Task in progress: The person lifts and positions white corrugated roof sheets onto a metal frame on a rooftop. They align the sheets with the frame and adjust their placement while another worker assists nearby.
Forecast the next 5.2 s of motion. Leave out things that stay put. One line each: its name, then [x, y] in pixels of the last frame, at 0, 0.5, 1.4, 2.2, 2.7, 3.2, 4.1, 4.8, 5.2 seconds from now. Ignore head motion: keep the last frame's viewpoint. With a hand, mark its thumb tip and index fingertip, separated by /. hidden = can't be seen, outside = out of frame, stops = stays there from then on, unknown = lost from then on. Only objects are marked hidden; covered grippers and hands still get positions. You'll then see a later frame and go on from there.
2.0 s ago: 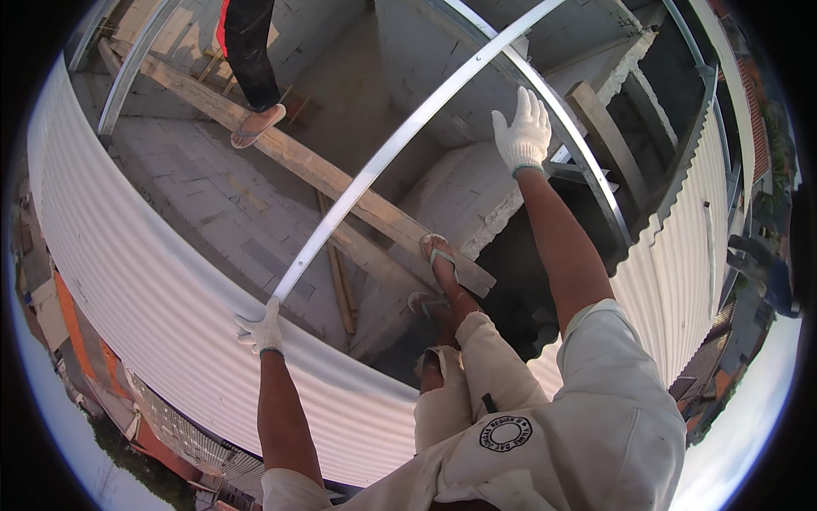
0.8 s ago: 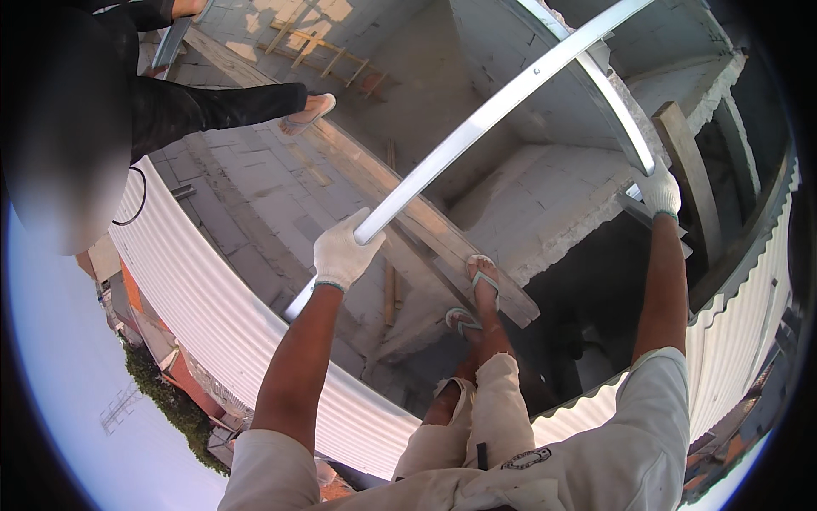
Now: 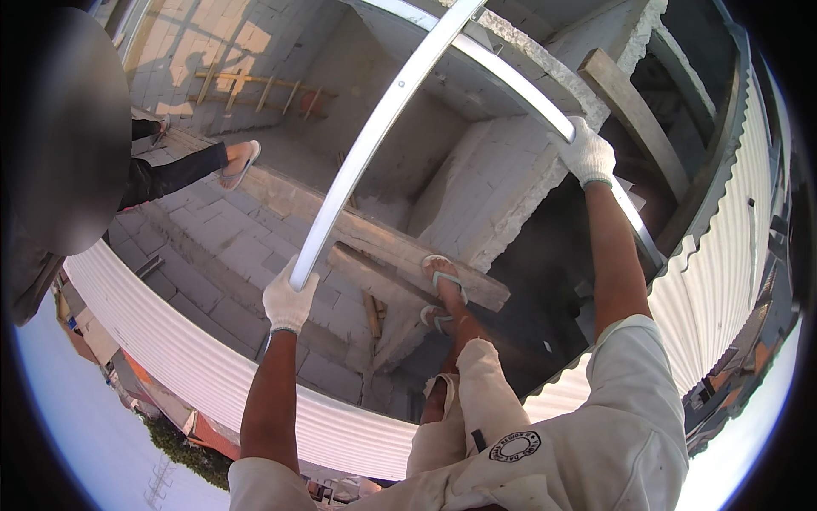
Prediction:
left hand: [313, 275]/[295, 258] [318, 275]/[299, 258] [317, 273]/[301, 255] [313, 276]/[295, 259] [340, 233]/[318, 210] [349, 228]/[329, 207] [346, 219]/[334, 201] [346, 219]/[327, 200] [340, 219]/[319, 205]

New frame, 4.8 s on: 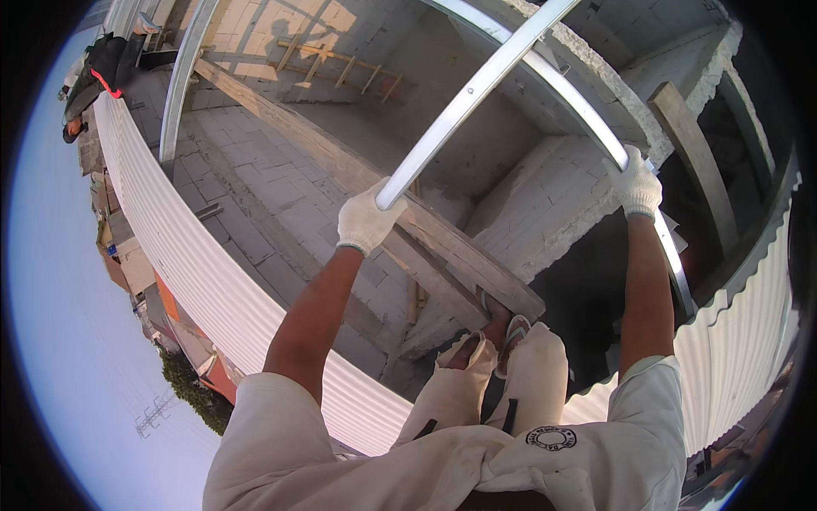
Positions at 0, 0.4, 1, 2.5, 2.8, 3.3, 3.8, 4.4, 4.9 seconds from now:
long wooden plank: [351, 170] [351, 170] [351, 170] [351, 170] [351, 170] [404, 216] [385, 203] [472, 185] [500, 139]
left hand: [403, 203]/[389, 182] [398, 201]/[381, 185] [417, 181]/[402, 151] [495, 82]/[467, 60] [487, 79]/[449, 57] [472, 68]/[438, 48] [469, 61]/[442, 41] [461, 53]/[435, 36] [465, 53]/[440, 42]
right hand: [608, 162]/[626, 150] [605, 160]/[624, 148] [604, 160]/[625, 147] [611, 161]/[637, 145] [564, 256]/[583, 258] [542, 296]/[539, 300] [541, 297]/[529, 298] [592, 255]/[583, 260] [631, 215]/[625, 225]

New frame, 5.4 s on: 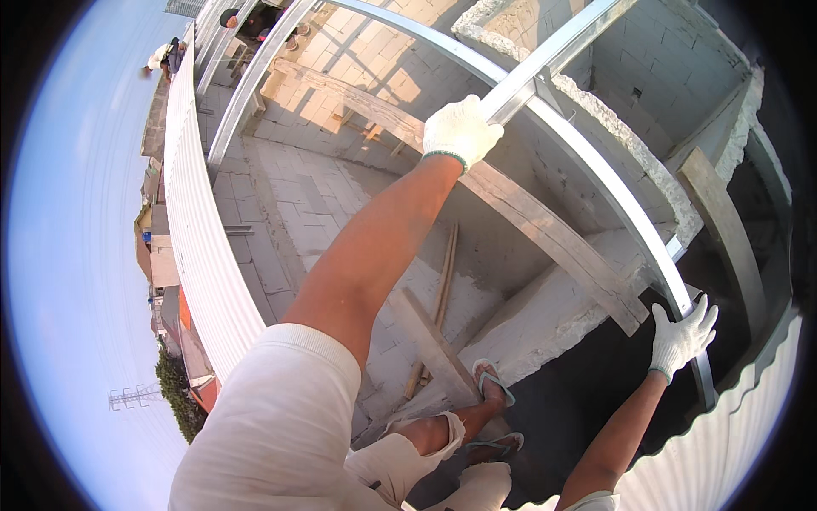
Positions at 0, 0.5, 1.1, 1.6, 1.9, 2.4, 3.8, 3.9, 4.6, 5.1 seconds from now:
left hand: [498, 129]/[475, 117] [503, 135]/[482, 126] [505, 139]/[484, 132] [502, 139]/[492, 135] stops
right hand: [670, 309]/[709, 296] [676, 317]/[704, 291] [679, 317]/[706, 291] [676, 289]/[708, 254] [594, 122]/[606, 65] [567, 75]/[555, 56] [565, 79]/[546, 56] stops

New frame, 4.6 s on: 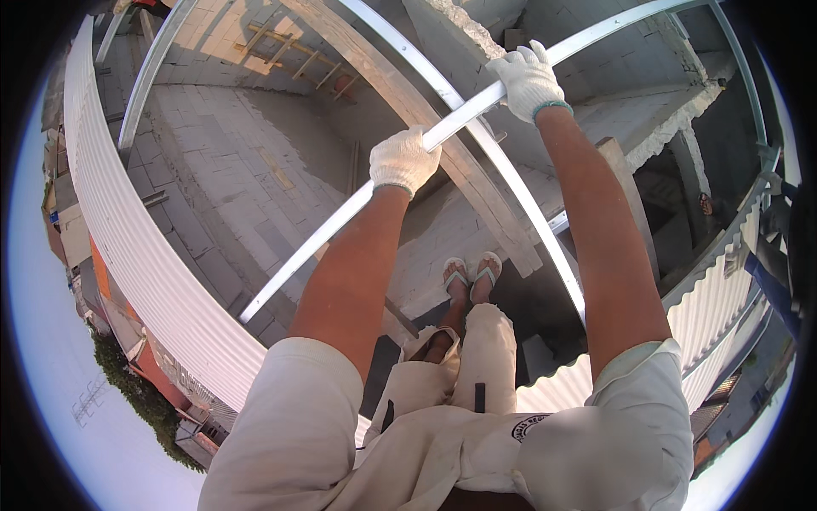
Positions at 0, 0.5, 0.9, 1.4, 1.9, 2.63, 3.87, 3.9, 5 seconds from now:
long silver metal batten: [460, 118] [460, 118] [460, 118] [460, 118] [460, 118] [460, 118] [473, 130] [470, 128] [512, 115]
left hand: [439, 144]/[426, 140] [438, 143]/[428, 141] [439, 148]/[430, 144] [444, 148]/[431, 136] [487, 345]/[480, 342] unknown
right hand: [512, 89]/[496, 67] [509, 92]/[495, 66] [506, 110]/[486, 84] [482, 139]/[460, 110] [473, 125]/[466, 99] [477, 113]/[470, 102] [460, 126]/[455, 90] [466, 111]/[464, 74] [563, 70]/[551, 72]

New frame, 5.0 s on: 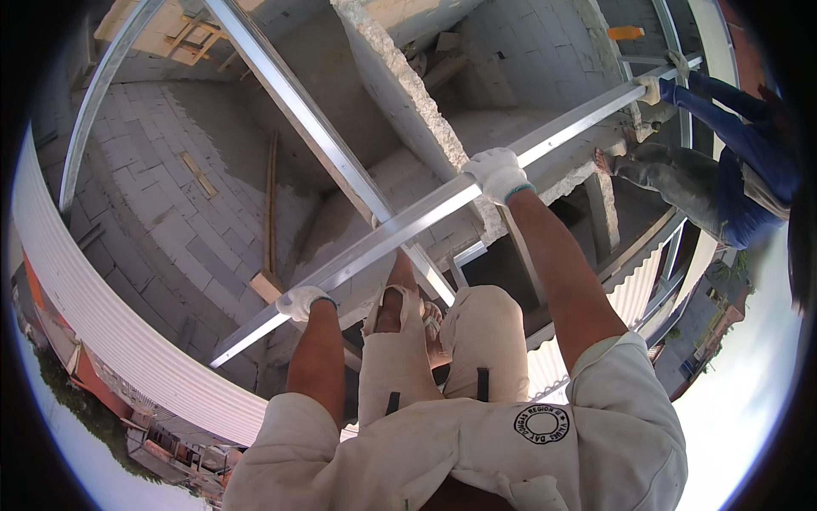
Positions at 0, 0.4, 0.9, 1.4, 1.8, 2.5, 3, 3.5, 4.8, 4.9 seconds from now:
long silver metal batten: [428, 211] [422, 220] [419, 214] [422, 202] [432, 193] [488, 125] [490, 124] [287, 318] stops
left hand: [290, 296]/[281, 298] [294, 295]/[284, 298] [295, 291]/[286, 294] [315, 269]/[295, 280] [418, 232]/[379, 222] [465, 197]/[440, 171] [475, 181]/[459, 153] [535, 137]/[523, 101] [455, 115]/[449, 122] [436, 168]/[433, 164]
right hand: [480, 176]/[470, 172] [480, 179]/[467, 171] [481, 177]/[468, 168] [475, 176]/[465, 169] [470, 194]/[457, 158] [557, 324]/[559, 321] [473, 352]/[473, 346] [585, 301]/[600, 304] [587, 255]/[601, 248] [599, 227]/[601, 219]

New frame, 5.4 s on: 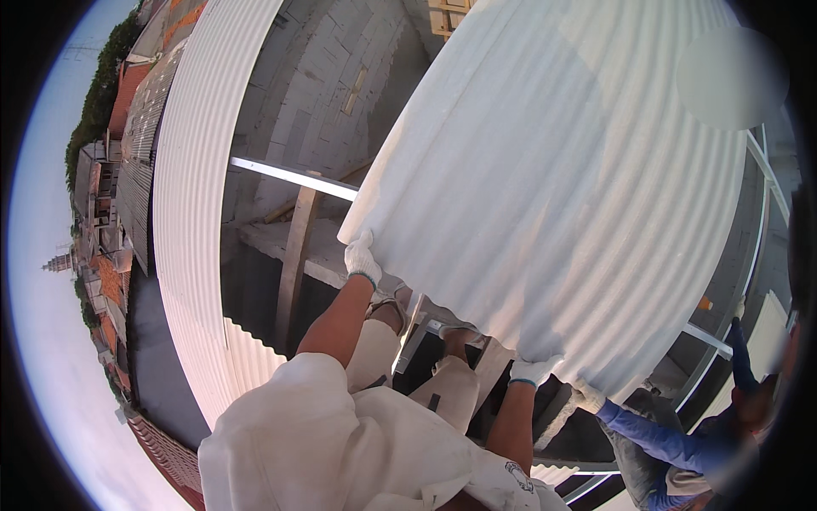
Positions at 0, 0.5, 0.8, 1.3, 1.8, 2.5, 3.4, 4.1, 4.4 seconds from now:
white corrugated roof sheet: [574, 134] [521, 201] [525, 216] [548, 212] [546, 237] [557, 253] [562, 178] [545, 178] [536, 167]
left hand: [367, 231]/[372, 234] [362, 240]/[361, 251] [355, 243]/[360, 249] [388, 246]/[385, 257] [387, 242]/[383, 250] [402, 246]/[373, 273] [409, 254]/[371, 275] [500, 336]/[513, 332] [448, 347]/[460, 340]
right hand: [567, 353]/[556, 339] [555, 348]/[539, 340] [544, 354]/[530, 341] [549, 351]/[540, 361] [630, 326]/[641, 332] [635, 325]/[641, 328] [636, 321]/[644, 327] [681, 308]/[674, 306] [654, 326]/[652, 327]

